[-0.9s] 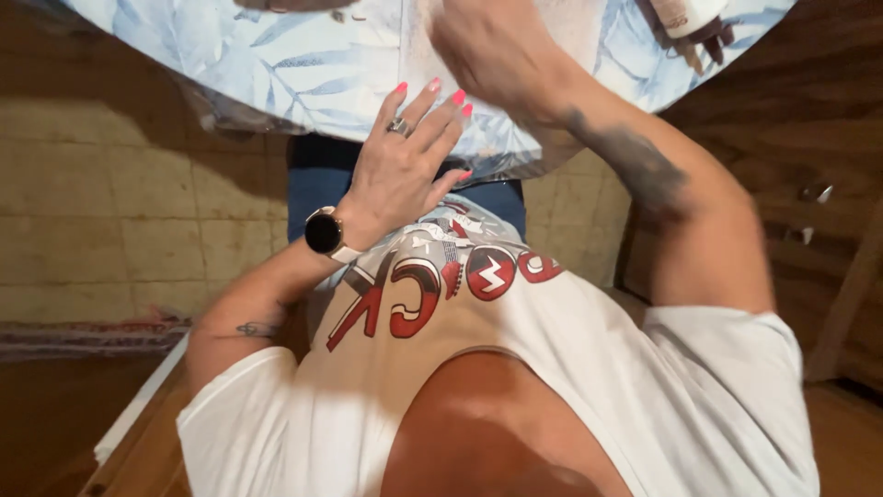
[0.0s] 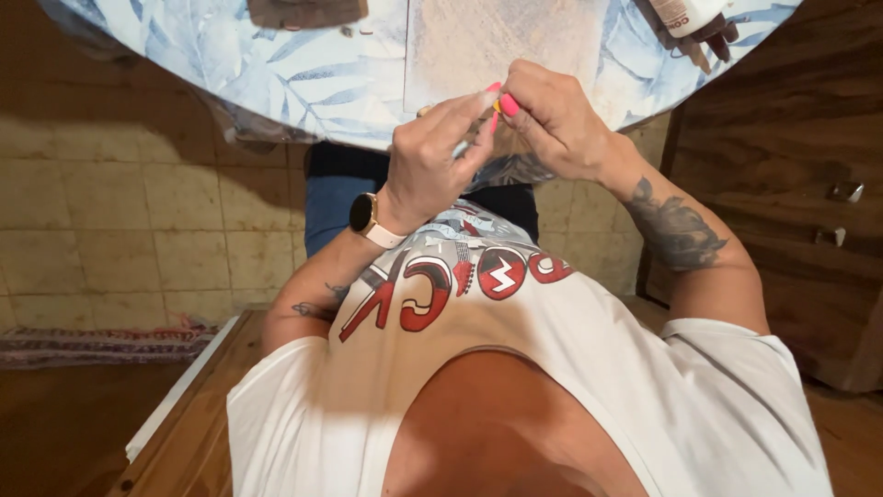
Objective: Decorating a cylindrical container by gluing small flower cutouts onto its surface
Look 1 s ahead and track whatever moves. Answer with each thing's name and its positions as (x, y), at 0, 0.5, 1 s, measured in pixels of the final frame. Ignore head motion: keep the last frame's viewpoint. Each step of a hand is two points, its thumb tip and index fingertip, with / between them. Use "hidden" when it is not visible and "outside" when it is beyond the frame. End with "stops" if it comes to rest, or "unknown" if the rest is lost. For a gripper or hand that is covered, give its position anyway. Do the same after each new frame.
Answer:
left hand: (485, 118)/(497, 90) (496, 136)/(489, 101) (475, 176)/(473, 116)
right hand: (504, 103)/(511, 118) (523, 104)/(529, 113) (428, 22)/(446, 27)

